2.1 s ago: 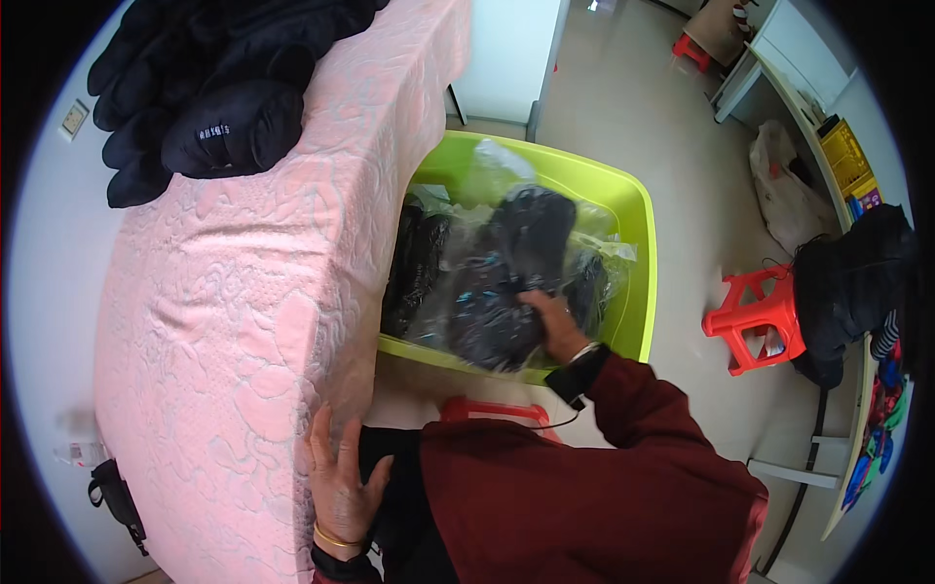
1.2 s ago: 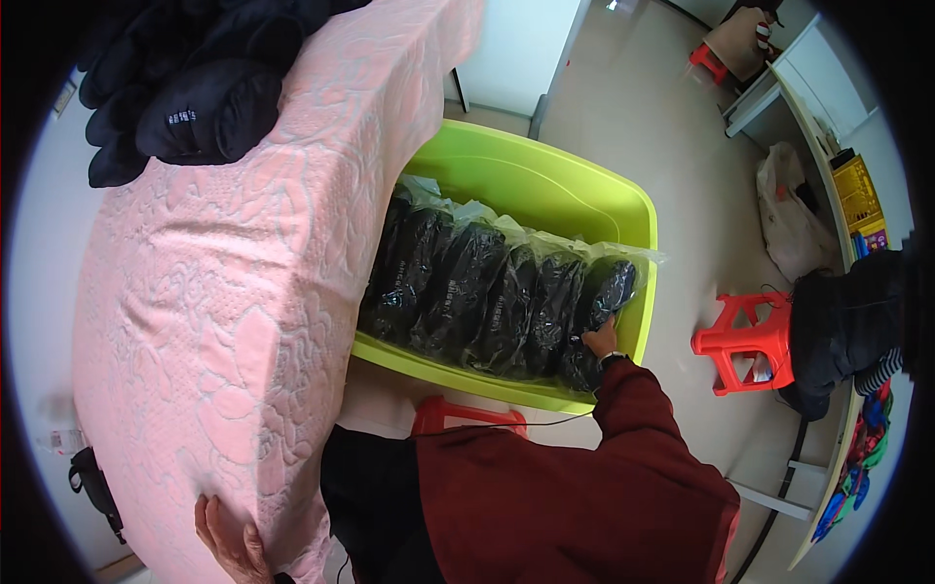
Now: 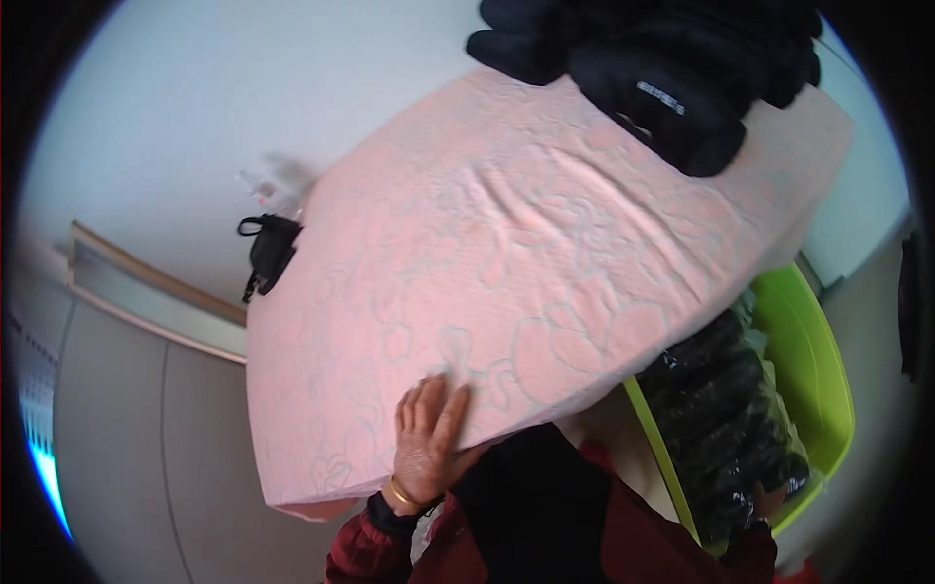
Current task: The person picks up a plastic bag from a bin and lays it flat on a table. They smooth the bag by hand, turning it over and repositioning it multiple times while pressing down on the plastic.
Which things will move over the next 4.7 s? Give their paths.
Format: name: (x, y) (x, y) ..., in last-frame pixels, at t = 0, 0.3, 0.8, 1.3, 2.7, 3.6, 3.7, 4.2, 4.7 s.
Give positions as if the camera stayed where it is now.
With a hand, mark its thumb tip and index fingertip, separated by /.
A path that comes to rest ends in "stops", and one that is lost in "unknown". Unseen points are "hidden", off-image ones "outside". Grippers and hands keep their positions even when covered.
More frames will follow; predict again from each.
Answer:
black pillow wrapped in clear plastic: (760, 493) (763, 473) hidden hidden hidden hidden hidden hidden hidden
clear plastic bag with silver handle strip: hidden hidden hidden hidden (415, 490) (420, 481) (417, 491) (395, 500) (251, 488)
left hand: (475, 439)/(454, 382) (473, 447)/(450, 387) (471, 442)/(450, 384) (378, 486)/(338, 464) (466, 505)/(477, 520) (459, 508)/(468, 509) (458, 515)/(466, 517) (433, 505)/(434, 504) (231, 496)/(223, 490)
right hand: (755, 486)/(788, 469) (751, 472)/(779, 464) (751, 447)/(770, 428) (687, 359)/(688, 342) (449, 441)/(385, 399) (456, 430)/(397, 384) (456, 431)/(398, 382) (447, 427)/(398, 398) (434, 466)/(387, 439)

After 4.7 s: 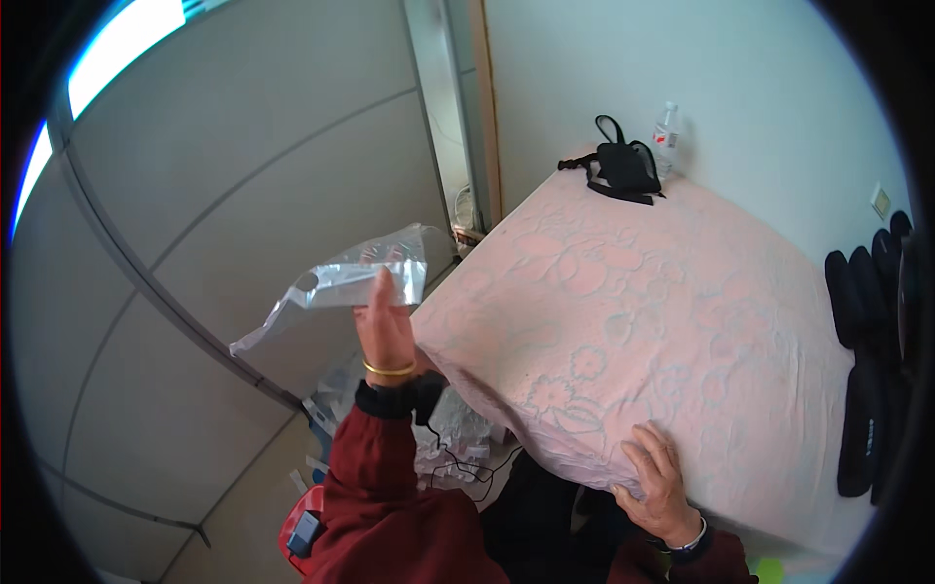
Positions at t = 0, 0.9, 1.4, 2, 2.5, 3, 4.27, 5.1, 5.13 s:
clear plastic bag with silver handle strip: (358, 270) (646, 365) (650, 364) (640, 379) (635, 365) (667, 368) (652, 380) (642, 373) (644, 370)
left hand: (380, 274)/(369, 253) (577, 459)/(570, 418) (535, 447)/(534, 438) (585, 488)/(580, 496) (572, 459)/(580, 459) (625, 497)/(628, 494) (580, 403)/(595, 395) (654, 529)/(681, 457) (651, 520)/(673, 447)
right hand: (620, 488)/(631, 438) (698, 501)/(686, 500) (738, 463)/(738, 453) (741, 517)/(747, 504) (722, 479)/(760, 349) outside/(791, 560) (724, 517)/(710, 510) (634, 512)/(665, 465) (638, 510)/(671, 461)

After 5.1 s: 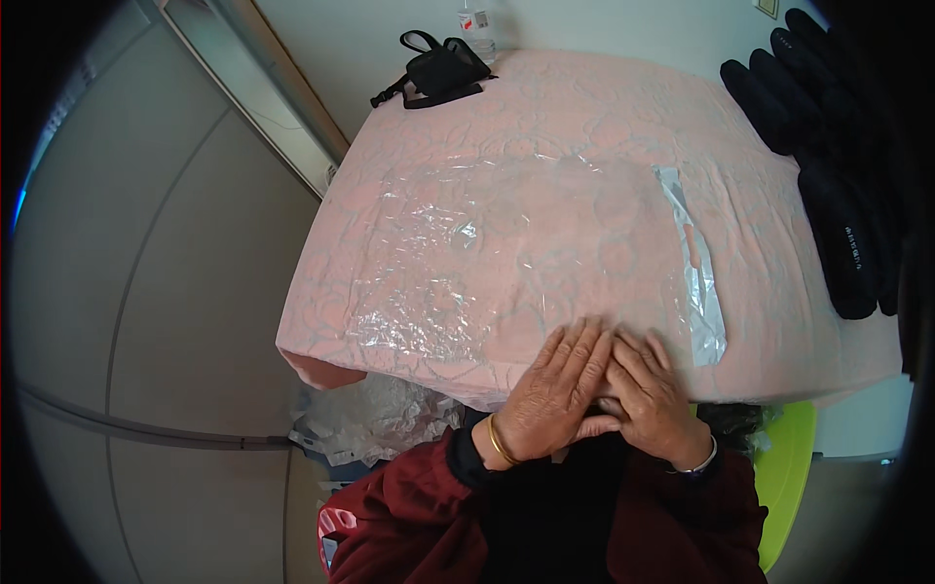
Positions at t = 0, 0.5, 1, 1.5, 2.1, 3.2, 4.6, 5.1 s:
clear plastic bag with silver handle strip: (533, 266) (522, 265) (525, 281) (525, 272) (545, 296) (552, 292) (550, 272) (580, 239)
left hand: (607, 433)/(597, 343) (435, 380)/(387, 301) (513, 396)/(493, 330) (506, 377)/(473, 295) (417, 389)/(372, 325) (394, 335)/(355, 293) (481, 384)/(470, 304) (473, 375)/(477, 323)
right hand: (593, 421)/(605, 356) (636, 406)/(674, 323) (651, 396)/(665, 343) (643, 399)/(666, 323) (658, 433)/(698, 360) (646, 408)/(690, 319) (681, 347)/(695, 307) (630, 403)/(638, 372)

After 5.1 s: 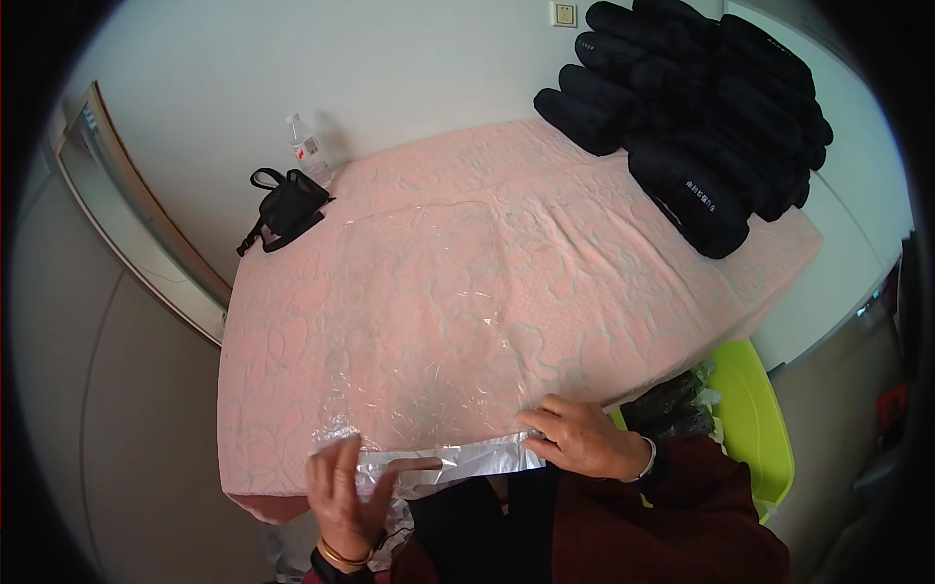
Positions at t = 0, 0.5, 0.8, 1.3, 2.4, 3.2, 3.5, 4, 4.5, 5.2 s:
clear plastic bag with silver handle strip: (424, 333) (436, 350) (449, 364) (443, 373) (466, 353) (479, 349) (490, 354) (512, 338) (505, 325) (505, 339)
left hand: (382, 472)/(360, 433) (451, 497)/(460, 482) (372, 528)/(387, 533) (314, 475)/(324, 470) (385, 473)/(349, 430) (374, 467)/(338, 429) (374, 458)/(341, 425) (370, 458)/(339, 426) (355, 453)/(327, 429) (334, 456)/(330, 436)
right hand: (531, 444)/(523, 418) (543, 409)/(532, 381) (541, 386)/(527, 374) (557, 379)/(539, 384) (510, 574)/(504, 541) (415, 518)/(392, 449) (444, 490)/(434, 422) (563, 415)/(576, 360) (533, 435)/(526, 381) (515, 432)/(512, 387)

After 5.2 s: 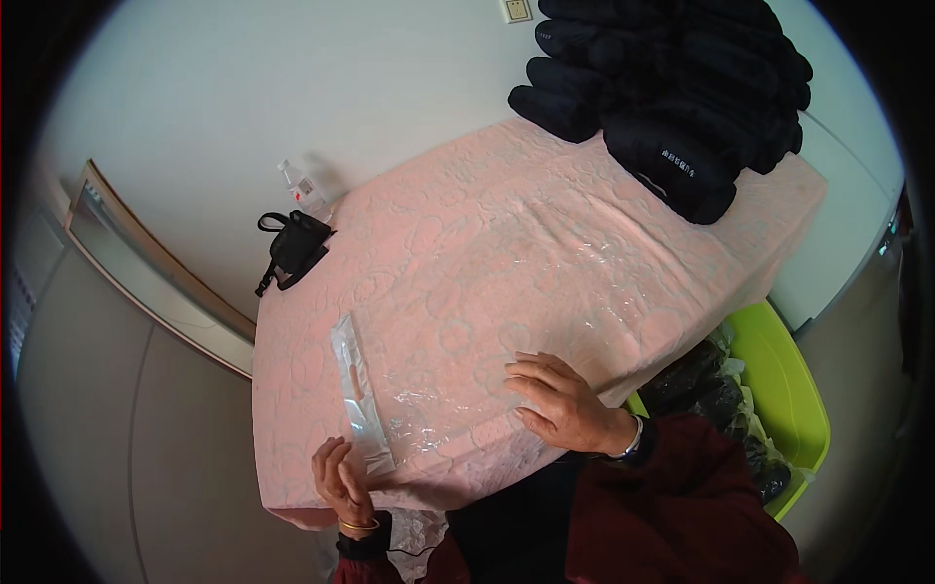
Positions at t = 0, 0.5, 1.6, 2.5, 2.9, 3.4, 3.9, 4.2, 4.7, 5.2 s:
clear plastic bag with silver handle strip: (494, 339) (497, 345) (487, 360) (468, 360) (482, 358) (479, 362) (466, 380) (469, 392) (456, 401) (443, 391)
left hand: (352, 461)/(351, 445) (443, 480)/(394, 439) (439, 476)/(399, 437) (419, 485)/(371, 439) (414, 483)/(412, 454) (367, 478)/(367, 455) (347, 505)/(342, 481) (371, 523)/(347, 495) (519, 470)/(470, 409) (397, 469)/(348, 432)
right hand: (514, 424)/(504, 382) (513, 452)/(506, 376) (484, 433)/(478, 385) (582, 369)/(584, 314) (526, 437)/(500, 400) (566, 399)/(545, 371) (571, 427)/(550, 401) (584, 467)/(569, 433) (522, 457)/(492, 386) (569, 406)/(567, 321)

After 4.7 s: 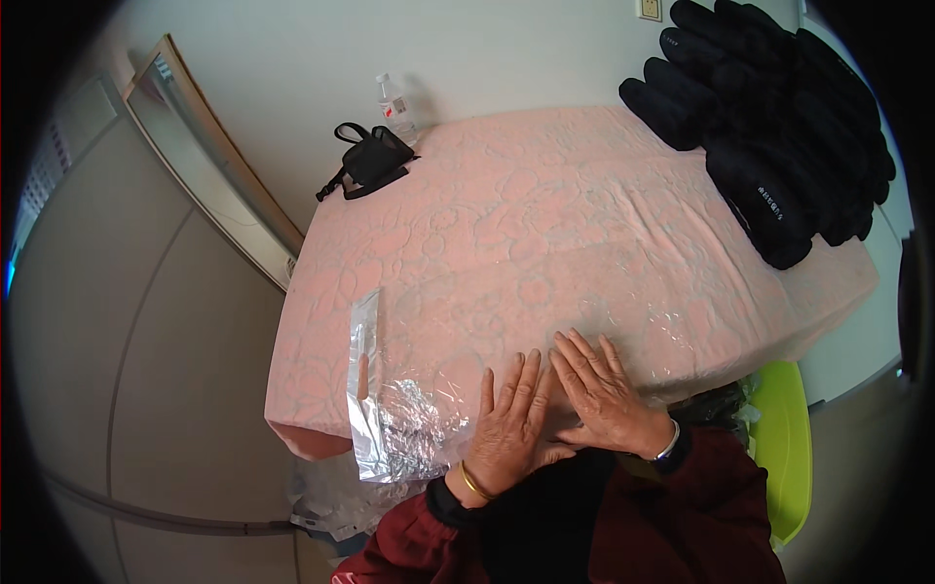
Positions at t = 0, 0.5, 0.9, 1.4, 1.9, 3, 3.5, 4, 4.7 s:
left hand: (557, 447)/(533, 369) (432, 412)/(388, 360) (417, 442)/(380, 393) (553, 425)/(528, 367) (421, 403)/(385, 351) (427, 396)/(389, 348) unknown
right hand: (563, 434)/(562, 353) (624, 396)/(644, 312) (628, 429)/(653, 353) (564, 421)/(570, 348) (637, 366)/(647, 307) (486, 377)/(491, 317) (643, 296)/(661, 259) (578, 384)/(574, 322) (597, 400)/(597, 330)

